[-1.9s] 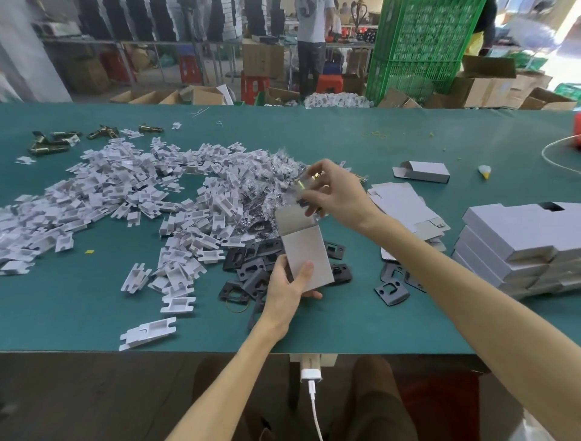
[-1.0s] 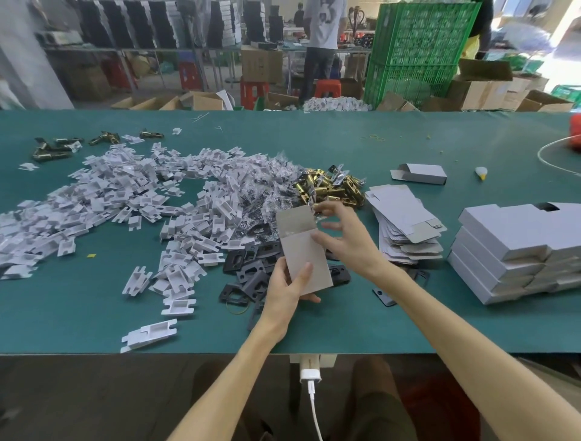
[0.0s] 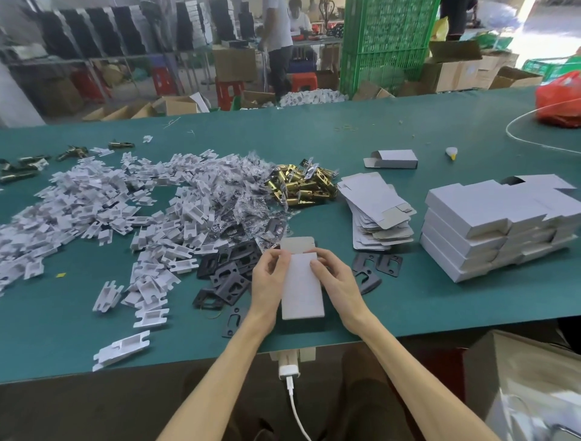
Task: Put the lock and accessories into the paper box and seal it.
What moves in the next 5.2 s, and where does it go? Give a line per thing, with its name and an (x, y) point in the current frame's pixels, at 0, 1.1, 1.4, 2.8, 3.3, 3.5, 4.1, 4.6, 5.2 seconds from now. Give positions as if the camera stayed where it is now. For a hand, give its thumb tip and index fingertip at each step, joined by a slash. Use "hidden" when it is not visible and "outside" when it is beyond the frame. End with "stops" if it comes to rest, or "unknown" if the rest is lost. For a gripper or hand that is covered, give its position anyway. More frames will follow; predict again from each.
white paper box: (301, 286) (301, 294) (301, 294) (303, 272) (302, 271) (301, 271) (304, 270) (316, 272) (423, 267)
left hand: (286, 253)/(290, 259) (295, 257)/(303, 256) (295, 258)/(301, 252) (275, 255)/(277, 251) (273, 259)/(274, 250) (272, 260)/(274, 250) (280, 259)/(278, 243) (297, 265)/(289, 241) (316, 279)/(328, 271)
right hand: (312, 259)/(306, 252) (310, 260)/(303, 265) (308, 260)/(301, 265) (327, 252)/(316, 250) (327, 252)/(317, 250) (327, 252)/(316, 250) (328, 252)/(320, 256) (301, 295)/(323, 247) (405, 274)/(442, 267)

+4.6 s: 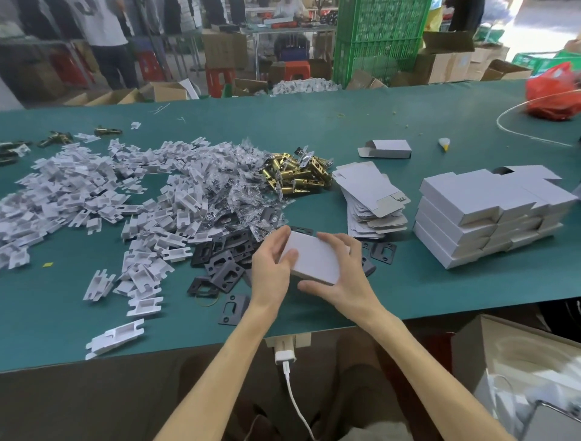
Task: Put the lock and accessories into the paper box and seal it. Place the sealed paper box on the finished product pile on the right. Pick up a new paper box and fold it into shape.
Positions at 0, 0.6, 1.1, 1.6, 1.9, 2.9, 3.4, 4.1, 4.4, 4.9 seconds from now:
white paper box: (313, 257) (417, 253) (419, 253) (420, 248) (439, 239) (477, 229) stops
white paper box: (370, 188) (370, 188) (370, 188) (370, 188) (370, 188) (368, 185) (367, 183) (281, 250) (270, 251) (269, 254)
stack of white paper boxes: (493, 214) (493, 214) (493, 214) (489, 208) (506, 203) (537, 193) stops
left hand: (293, 253)/(285, 229) (312, 267)/(324, 259) (313, 270)/(327, 265) (312, 270)/(327, 265) (311, 270)/(326, 265) (310, 269)/(325, 266) (310, 268)/(325, 265) (288, 251)/(293, 230) (266, 239)/(285, 231) (263, 240)/(284, 246)
right hand: (297, 282)/(319, 235) (399, 262)/(434, 254) (410, 267)/(411, 243) (405, 253)/(398, 234) (421, 241)/(418, 225) (392, 211)/(390, 192) (380, 201)/(384, 210) (315, 260)/(303, 262) (306, 268)/(305, 255) (303, 280)/(297, 266)

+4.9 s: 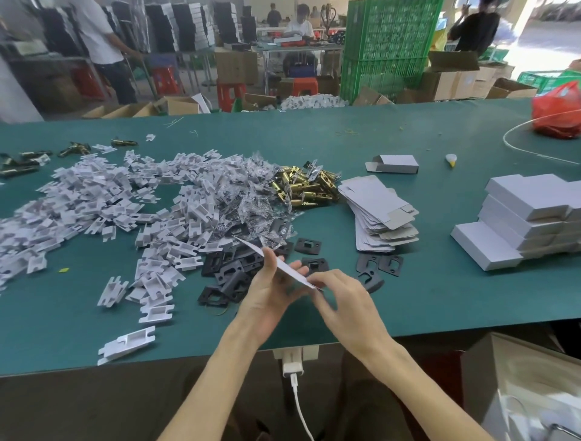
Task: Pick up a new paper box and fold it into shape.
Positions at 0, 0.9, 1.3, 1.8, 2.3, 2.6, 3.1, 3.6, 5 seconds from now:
white paper box: (280, 265) (298, 264) (288, 269) (290, 274) (306, 288) (305, 290) (307, 298) (310, 306) (314, 313)
left hand: (276, 251)/(293, 257) (283, 256)/(297, 257) (288, 256)/(301, 255) (288, 260)/(289, 266) (289, 269)/(299, 280) (294, 263)/(301, 261) (293, 264)/(294, 257) (293, 272)/(296, 268) (297, 274)/(305, 264)
right hand: (312, 291)/(306, 277) (318, 278)/(326, 264) (307, 289)/(305, 277) (326, 281)/(316, 274) (319, 278)/(320, 281) (305, 271)/(324, 242) (315, 268)/(315, 256) (313, 268)/(310, 268) (312, 270)/(305, 271)

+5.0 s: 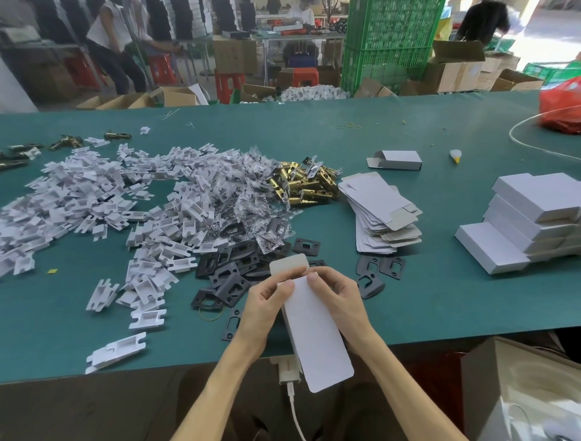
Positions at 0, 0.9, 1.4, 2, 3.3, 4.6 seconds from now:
white paper box: (312, 320) (314, 321) (314, 322) (288, 273) (296, 274) (300, 272)
left hand: (294, 279)/(303, 268) (295, 279)/(303, 262) (295, 281)/(304, 264) (256, 263)/(243, 242) (271, 270)/(266, 247) (266, 256)/(272, 249)
right hand: (310, 275)/(304, 276) (309, 275)/(302, 272) (308, 276)/(302, 273) (334, 258)/(310, 259) (320, 273)/(317, 265) (323, 271)/(315, 266)

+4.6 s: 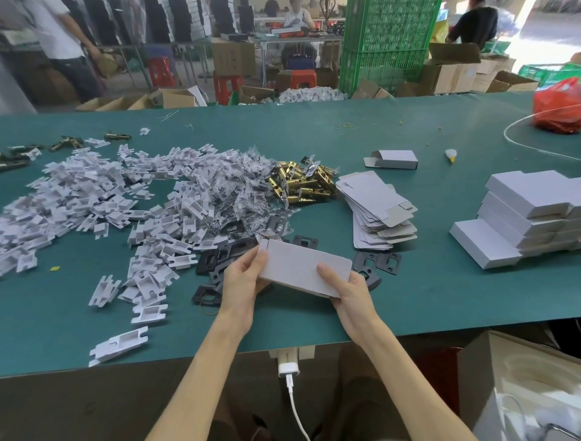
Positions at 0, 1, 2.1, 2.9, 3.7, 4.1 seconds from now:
left hand: (265, 252)/(271, 245) (260, 250)/(277, 246) (276, 257)/(269, 236) (273, 261)/(292, 272) (299, 290)/(297, 265) (293, 282)/(285, 264)
right hand: (321, 265)/(313, 261) (321, 266)/(314, 262) (325, 264)/(320, 262) (292, 279)/(303, 238) (307, 282)/(308, 256) (325, 230)/(325, 215)

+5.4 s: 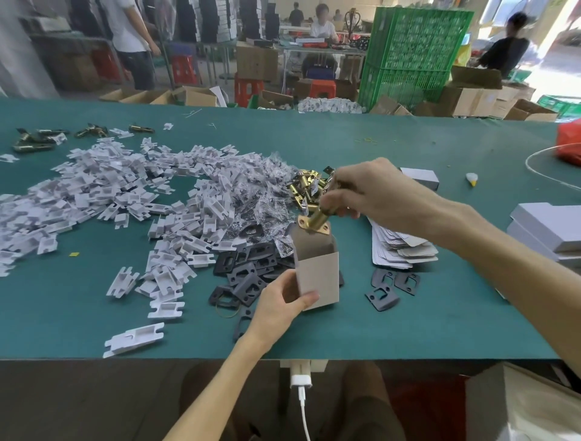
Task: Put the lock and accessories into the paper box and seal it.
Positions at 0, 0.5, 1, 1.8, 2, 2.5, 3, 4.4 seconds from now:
white paper box: (317, 275) (320, 279) (315, 277) (317, 261) (316, 264) (316, 261) (315, 276) (312, 272)
brass door latch: (320, 214) (314, 252) hidden hidden hidden hidden hidden hidden
white plastic lock insert: hidden hidden hidden hidden hidden (215, 231) (241, 188) hidden
left hand: (318, 294)/(310, 274) (317, 298)/(311, 277) (316, 292)/(307, 273) (307, 294)/(306, 285) (290, 301)/(294, 284) (295, 294)/(300, 283) (316, 289)/(307, 273) (313, 287)/(304, 271)
right hand: (322, 196)/(332, 204) (301, 253)/(308, 249) (306, 238)/(313, 251) (232, 235)/(232, 239) (227, 244)/(226, 236) (218, 230)/(220, 239) (250, 191)/(236, 184) (308, 224)/(306, 223)

